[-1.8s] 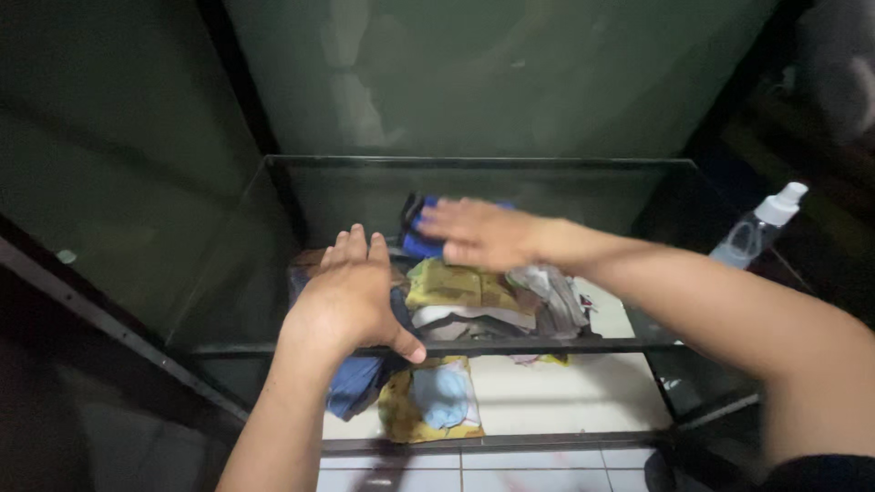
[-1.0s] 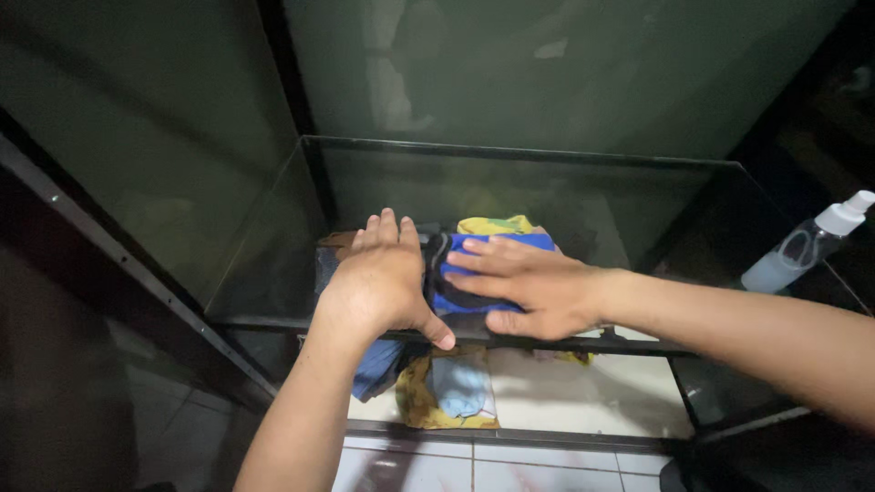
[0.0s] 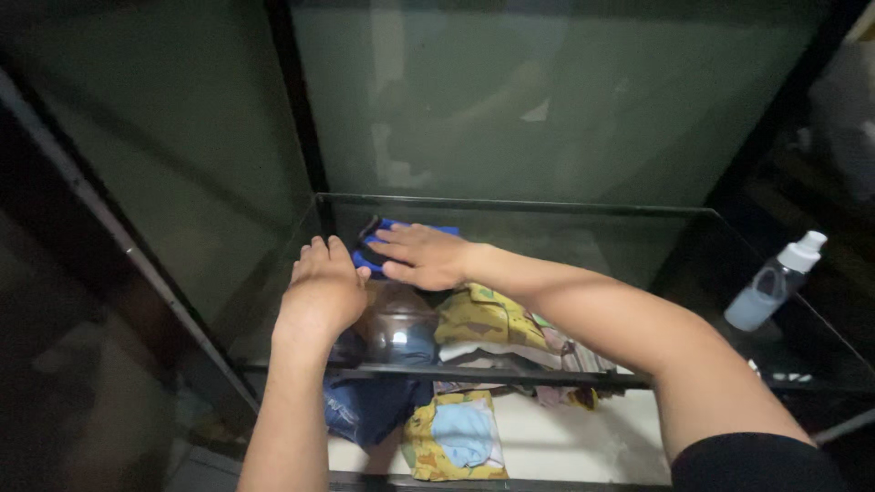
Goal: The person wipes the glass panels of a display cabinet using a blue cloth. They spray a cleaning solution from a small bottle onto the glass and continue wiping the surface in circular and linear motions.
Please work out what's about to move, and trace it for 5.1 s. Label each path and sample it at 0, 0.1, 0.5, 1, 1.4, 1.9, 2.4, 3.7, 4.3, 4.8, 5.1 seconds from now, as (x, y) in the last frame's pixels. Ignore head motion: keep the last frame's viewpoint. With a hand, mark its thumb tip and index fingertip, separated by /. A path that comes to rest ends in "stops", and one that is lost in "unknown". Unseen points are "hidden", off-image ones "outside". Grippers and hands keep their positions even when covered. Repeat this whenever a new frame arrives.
blue cloth with black trim: (406, 249) (433, 235) (549, 234) (548, 237) (511, 203) (558, 225) (387, 211) (387, 232) (518, 257) (418, 284) (479, 249)
left hand: (367, 271)/(331, 238) (372, 270)/(339, 238) (494, 251)/(462, 221) (597, 246)/(548, 220) (560, 211)/(528, 188) (582, 231)/(564, 209) (419, 216)/(402, 190) (420, 238)/(390, 207) (547, 271)/(513, 235) (466, 296)/(425, 257) (511, 256)/(477, 219)
right hand: (391, 268)/(376, 241) (421, 250)/(412, 226) (514, 245)/(528, 220) (645, 241)/(645, 222) (663, 248)/(662, 226) (664, 255)/(664, 229) (651, 255)/(652, 230) (638, 268)/(635, 242) (637, 268)/(632, 241) (631, 269)/(623, 242) (635, 270)/(624, 241)

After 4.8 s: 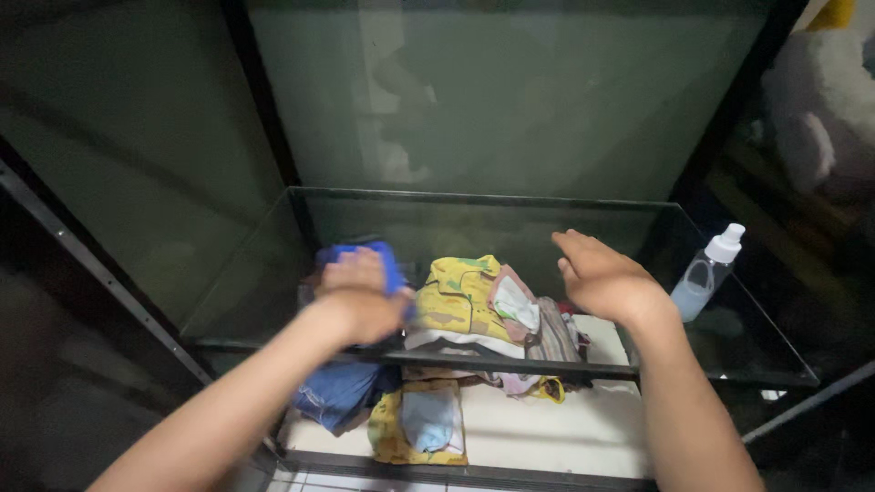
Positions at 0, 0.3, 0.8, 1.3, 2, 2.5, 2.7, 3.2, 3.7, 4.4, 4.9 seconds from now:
blue cloth with black trim: (362, 280) (427, 245) (281, 264) (380, 273) (330, 295) (330, 231) (314, 246) (401, 221) (328, 229) (295, 210) (351, 251)
left hand: (408, 291)/(372, 253) (456, 251)/(427, 215) (318, 267)/(275, 241) (412, 279)/(383, 242) (371, 305)/(339, 265) (366, 231)/(332, 207) (355, 247)/(315, 222) (426, 229)/(407, 200) (365, 229)/(333, 210) (323, 210)/(298, 188) (373, 255)/(360, 223)
right hand: (564, 262)/(560, 235) (566, 262)/(559, 235) (556, 263)/(549, 234) (547, 264)/(540, 235) (534, 271)/(525, 241) (532, 278)/(521, 247) (525, 280)/(511, 249) (475, 309)/(453, 281) (454, 365)/(431, 344) (456, 363)/(423, 325) (458, 366)/(426, 327)

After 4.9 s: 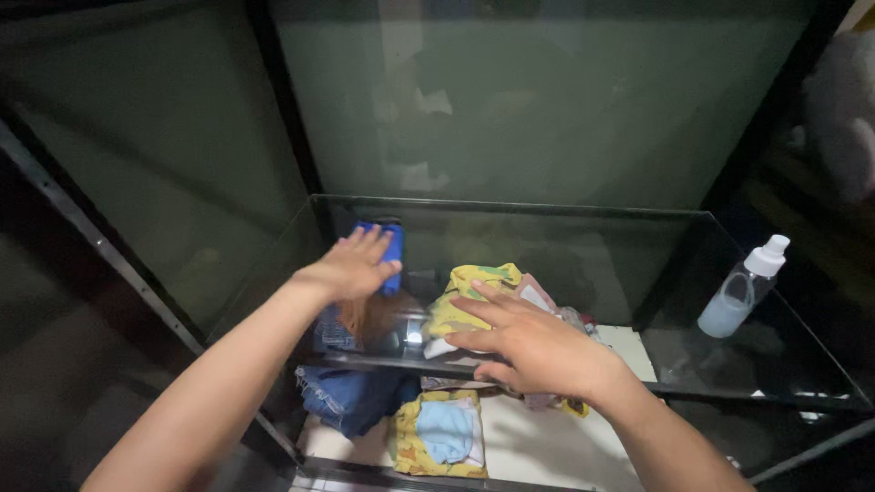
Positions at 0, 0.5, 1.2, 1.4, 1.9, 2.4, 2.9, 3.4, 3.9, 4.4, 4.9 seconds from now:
blue cloth with black trim: (372, 258) (296, 282) (296, 314) (365, 318) (345, 288) (434, 278) (463, 332) (407, 281) (479, 245) (419, 271) (488, 222)
left hand: (394, 263)/(382, 229) (332, 287)/(298, 253) (340, 320)/(294, 287) (403, 329)/(374, 285) (377, 297)/(351, 261) (466, 291)/(444, 251) (495, 348)/(471, 296) (445, 296)/(416, 255) (510, 257)/(485, 223) (459, 282)/(430, 246) (518, 232)/(497, 203)
right hand: (481, 383)/(448, 342) (479, 381)/(445, 337) (478, 384)/(449, 332) (477, 379)/(461, 311) (476, 378)/(472, 296) (508, 392)/(490, 284) (567, 394)/(541, 273) (569, 399)/(540, 279) (569, 403)/(541, 279) (573, 404)/(540, 288) (573, 399)/(546, 286)

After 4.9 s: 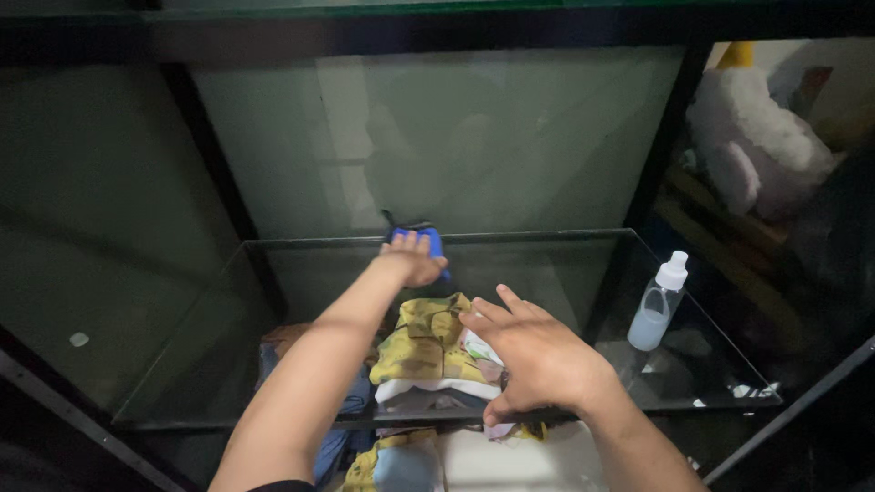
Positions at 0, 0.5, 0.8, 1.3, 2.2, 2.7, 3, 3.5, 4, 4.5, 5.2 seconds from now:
blue cloth with black trim: (416, 254) (369, 301) (435, 293) (390, 272) (333, 277) (469, 275) (414, 253) (385, 320) (515, 352) (421, 345) (531, 302)
left hand: (444, 261)/(423, 235) (404, 310)/(379, 275) (464, 305)/(445, 267) (421, 283)/(399, 251) (369, 279)/(338, 255) (491, 295)/(480, 256) (443, 261)/(422, 234) (423, 328)/(401, 288) (508, 352)/(489, 306) (352, 387)/(332, 316) (384, 446)/(382, 326)
right hand: (497, 423)/(463, 314) (495, 424)/(456, 319) (494, 426)/(459, 315) (492, 431)/(459, 308) (488, 428)/(455, 314) (486, 425)/(472, 311) (492, 429)/(472, 309) (499, 406)/(479, 300) (516, 330)/(520, 300) (373, 377)/(405, 316) (484, 316)/(514, 272)

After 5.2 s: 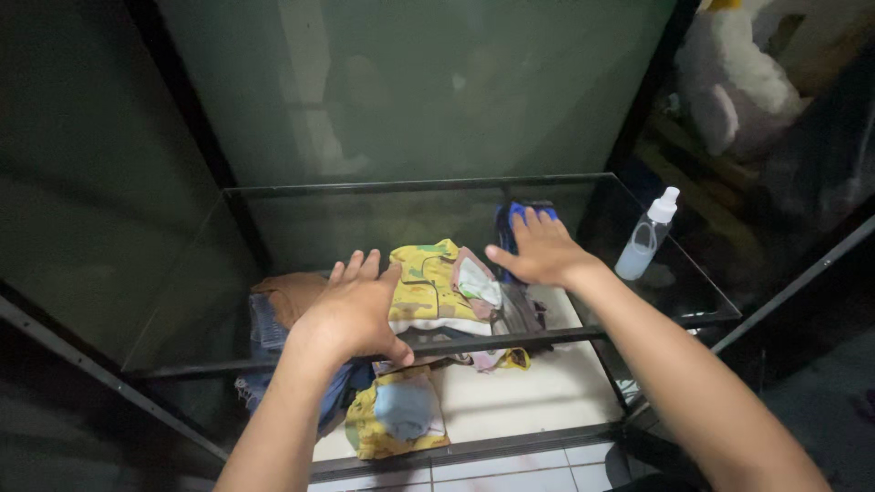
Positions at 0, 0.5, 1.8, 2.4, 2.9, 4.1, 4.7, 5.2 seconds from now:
blue cloth with black trim: (532, 239) (520, 241) (406, 225) (429, 235) (463, 267) (446, 228) (466, 259) (438, 263)
left hand: (402, 368)/(393, 260) (417, 353)/(388, 246) (394, 294)/(373, 247) (387, 288)/(365, 249) (398, 272)/(369, 234) (381, 207)/(392, 203) (446, 269)/(407, 205) (440, 220)/(445, 211)
right hand: (487, 252)/(515, 211) (489, 260)/(510, 217) (395, 247)/(400, 204) (415, 258)/(419, 217) (467, 261)/(443, 248) (515, 191)/(510, 180) (507, 212)/(492, 199) (497, 268)/(482, 209)

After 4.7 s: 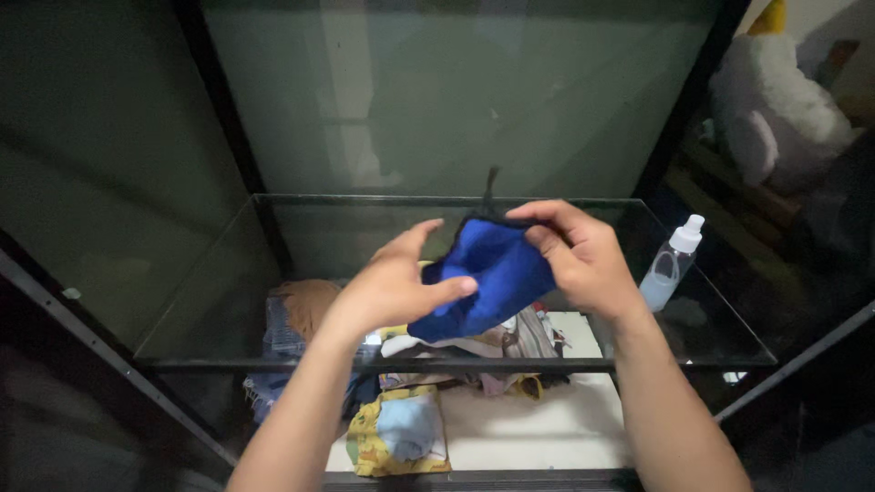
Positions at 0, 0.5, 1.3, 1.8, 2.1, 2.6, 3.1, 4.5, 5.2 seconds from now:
blue cloth with black trim: (485, 276) (457, 278) (436, 271) (460, 255) (456, 277) (470, 276) (474, 292) (493, 293) (487, 289)
left hand: (466, 284)/(432, 220) (463, 236)/(468, 228) (394, 185)/(422, 209) (408, 222)/(389, 216) (425, 271)/(398, 208) (431, 269)/(417, 259) (436, 279)/(403, 251) (441, 289)/(425, 240) (393, 361)/(380, 286)
right hand: (529, 232)/(516, 219) (516, 288)/(505, 229) (509, 232)/(477, 220) (523, 224)/(536, 202) (502, 267)/(503, 225) (520, 236)/(515, 217) (506, 277)/(520, 235) (479, 293)/(468, 266) (472, 298)/(465, 260)

